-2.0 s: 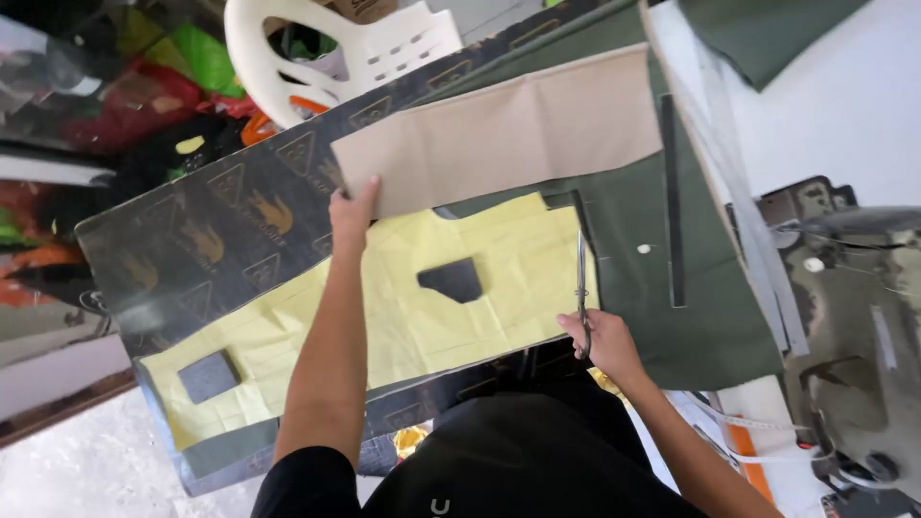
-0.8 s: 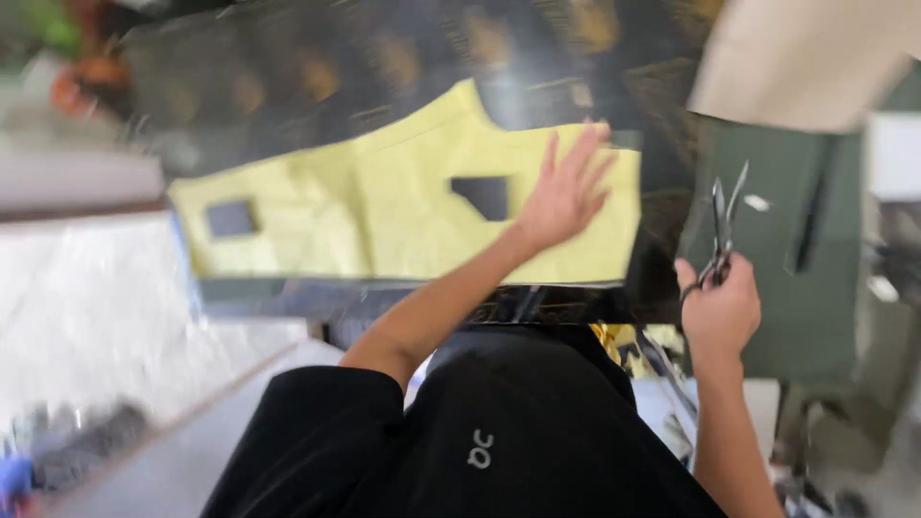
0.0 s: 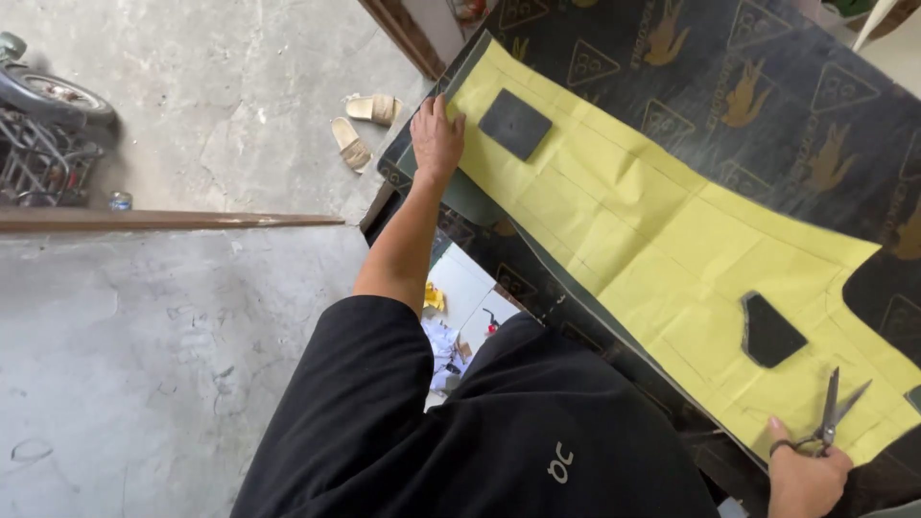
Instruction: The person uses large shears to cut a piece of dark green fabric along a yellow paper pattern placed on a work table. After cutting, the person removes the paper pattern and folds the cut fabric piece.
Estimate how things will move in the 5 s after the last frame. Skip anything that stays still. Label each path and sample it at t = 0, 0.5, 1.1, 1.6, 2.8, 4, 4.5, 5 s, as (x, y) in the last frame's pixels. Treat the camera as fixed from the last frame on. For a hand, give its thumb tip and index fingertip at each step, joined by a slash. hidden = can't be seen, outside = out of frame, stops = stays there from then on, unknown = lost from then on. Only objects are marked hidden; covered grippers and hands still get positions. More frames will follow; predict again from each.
large metal shears: (826, 429) (826, 422) (830, 423) (807, 459) outside outside outside outside
yellow paper pattern: (676, 252) (658, 237) (662, 237) (705, 255) outside stops
dark green fabric panel: (472, 201) (463, 194) (461, 194) (481, 189) outside stops
left hand: (460, 116)/(441, 94) (451, 94)/(453, 100) (448, 95)/(439, 97) (580, 157)/(588, 135) (782, 427)/(779, 414) (847, 451)/(865, 450) outside/(870, 453) outside/(867, 450)
right hand: (778, 420)/(827, 458) (778, 411)/(824, 448) (780, 411)/(827, 447) (774, 443)/(776, 470) outside outside outside outside

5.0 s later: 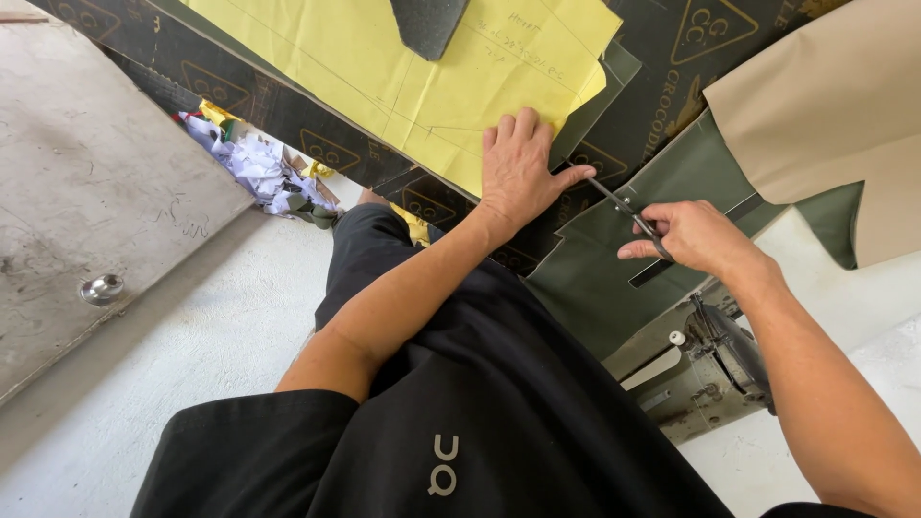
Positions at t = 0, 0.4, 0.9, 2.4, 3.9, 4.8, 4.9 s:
large metal shears: (629, 211) (627, 210) (621, 215) (523, 284) (518, 244) (511, 236) (503, 233)
dark green fabric panel: (593, 112) (593, 112) (593, 112) (593, 112) (449, 196) (446, 187) (444, 187)
left hand: (596, 171)/(541, 147) (597, 172)/(540, 146) (587, 183)/(546, 145) (456, 232)/(490, 216) (479, 223)/(478, 233) stops
right hand: (617, 253)/(652, 248) (616, 254)/(645, 249) (612, 261)/(638, 249) (492, 313)/(512, 306) (523, 294)/(530, 269) (513, 283)/(527, 263) (505, 279)/(518, 256)

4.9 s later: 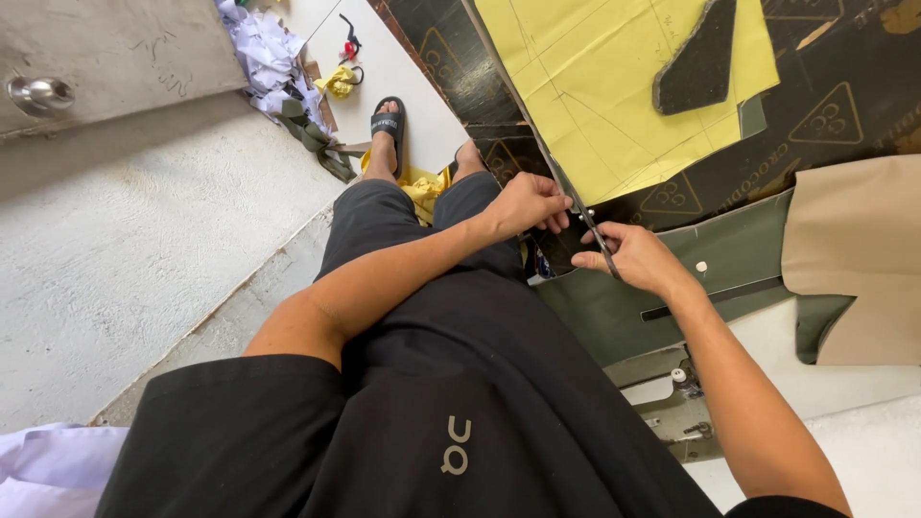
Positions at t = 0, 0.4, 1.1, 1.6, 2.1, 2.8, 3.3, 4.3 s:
large metal shears: (587, 219) (584, 216) (569, 198) (558, 187) (547, 169) (523, 129) (511, 115) (494, 74)
dark green fabric panel: (541, 151) (536, 145) outside stops
dark green fabric offcut strip: hidden hidden (543, 181) (535, 173) (529, 160) (521, 140) (514, 131) (480, 81)
left hand: (569, 203)/(566, 213) (558, 205)/(557, 217) (541, 209)/(539, 215) (534, 211)/(533, 215) (534, 211)/(528, 217) (527, 210)/(525, 218) (526, 214)/(520, 221) (472, 49)/(478, 63)
right hand: (574, 263)/(587, 246) (573, 258)/(588, 250) (549, 235)/(565, 226) (537, 229)/(556, 222) (527, 213)/(546, 210) (502, 172)/(523, 169) (482, 152)/(509, 154) (472, 119)/(491, 114)

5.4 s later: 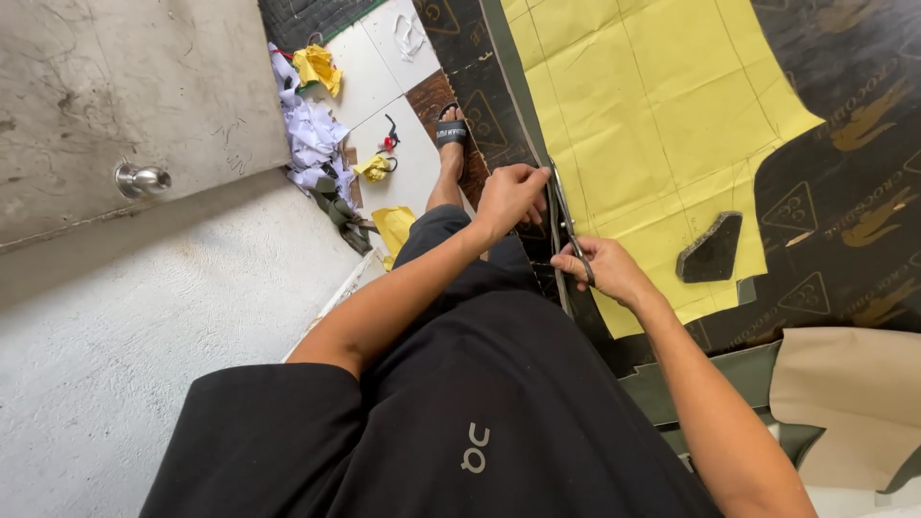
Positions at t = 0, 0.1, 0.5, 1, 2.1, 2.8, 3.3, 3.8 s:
large metal shears: (568, 227) (567, 225) (567, 219) (564, 207) (547, 159) (544, 171) (551, 158) (552, 150)
dark green fabric offcut strip: (554, 216) (554, 218) (554, 207) (553, 202) (534, 159) (530, 178) (530, 178) (531, 149)
left hand: (544, 171)/(546, 184) (546, 179)/(547, 187) (546, 165)/(545, 176) (539, 166)/(543, 176) (527, 133)/(523, 151) unknown
right hand: (549, 256)/(560, 258) (549, 255)/(559, 255) (550, 248)/(557, 244) (543, 238)/(558, 241) (526, 188)/(542, 197) (525, 198)/(534, 198) (536, 196)/(540, 186) (539, 192)/(542, 189)

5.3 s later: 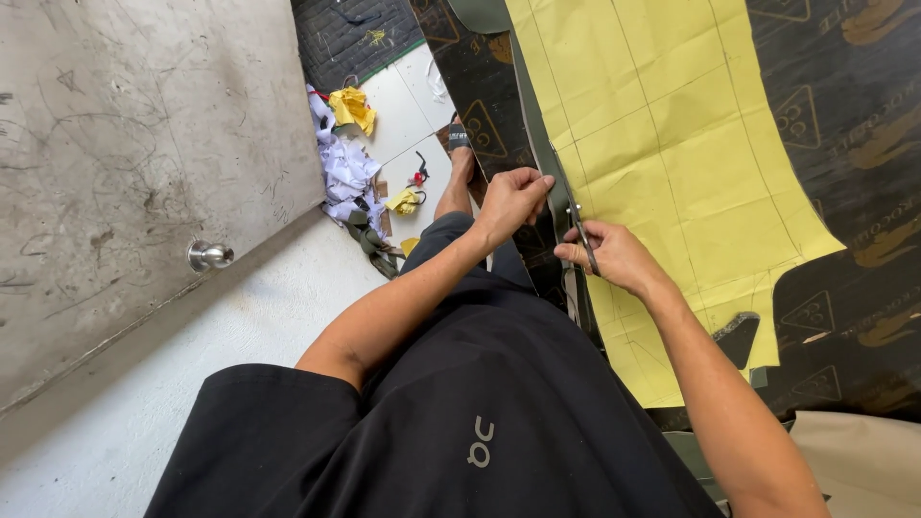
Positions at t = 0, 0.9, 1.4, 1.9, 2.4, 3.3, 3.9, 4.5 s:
large metal shears: (576, 216) (559, 187) (550, 163) (546, 137) (536, 111) (520, 63) (514, 36) (506, 15)
dark green fabric panel: (530, 108) (530, 108) (530, 108) (530, 108) (530, 108) (530, 108) (530, 108) outside
dark green fabric offcut strip: (558, 209) (541, 175) (532, 150) (528, 139) (520, 124) (509, 108) (507, 108) (477, 5)
left hand: (548, 182)/(547, 196) (529, 143)/(532, 155) (521, 120)/(527, 130) (518, 118)/(524, 129) (514, 117)/(520, 126) (504, 117)/(509, 129) (482, 36)/(476, 43) outside
right hand: (552, 252)/(567, 247) (535, 222)/(551, 222) (525, 195)/(541, 199) (522, 169)/(539, 177) (514, 143)/(532, 149) (493, 103)/(514, 112) (488, 80)/(513, 93) (480, 55)/(500, 66)

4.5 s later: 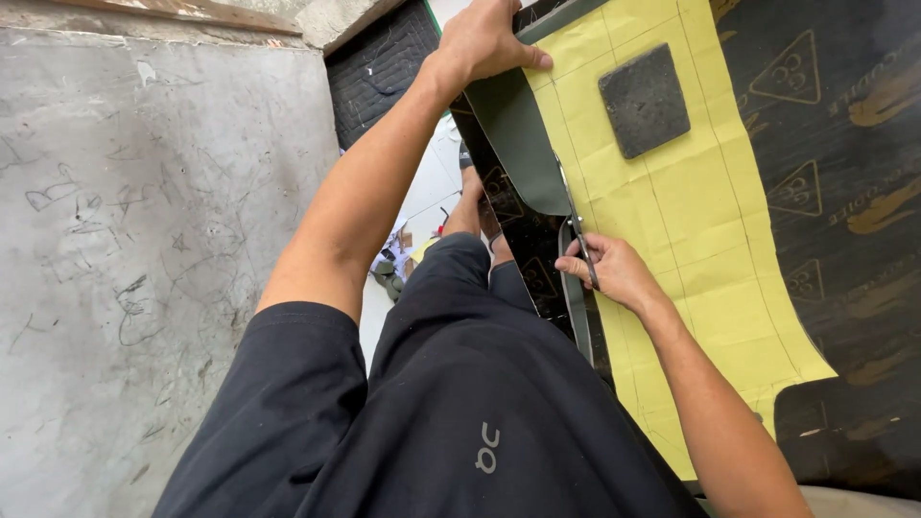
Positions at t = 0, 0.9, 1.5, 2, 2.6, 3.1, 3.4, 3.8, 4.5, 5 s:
large metal shears: (576, 226) (566, 189) (563, 188) (562, 182) (557, 159) (553, 135) (546, 117) (534, 95) (516, 270) (491, 263)
dark green fabric panel: (521, 137) (522, 130) outside outside outside outside outside outside outside hidden
dark green fabric offcut strip: (544, 194) (539, 178) (518, 145) (522, 148) (519, 142) (518, 133) (515, 132) (512, 127) (470, 114) (440, 213)
left hand: (552, 67)/outside (557, 62)/(515, 2) (471, 116)/(472, 117) (519, 122)/(513, 122) (508, 121)/(504, 123) (504, 112)/(502, 116) (502, 113)/(500, 120) (507, 113)/(504, 122) (425, 83)/(425, 87) (406, 186)/(396, 198)
right hand: (554, 260)/(568, 261) (543, 227)/(561, 233) (554, 209)/(557, 226) (542, 215)/(562, 227) (536, 193)/(556, 201) (528, 179)/(556, 185) (525, 165)/(553, 170) (509, 146)/(545, 154) (507, 294)/(495, 306) (465, 293)/(460, 298)

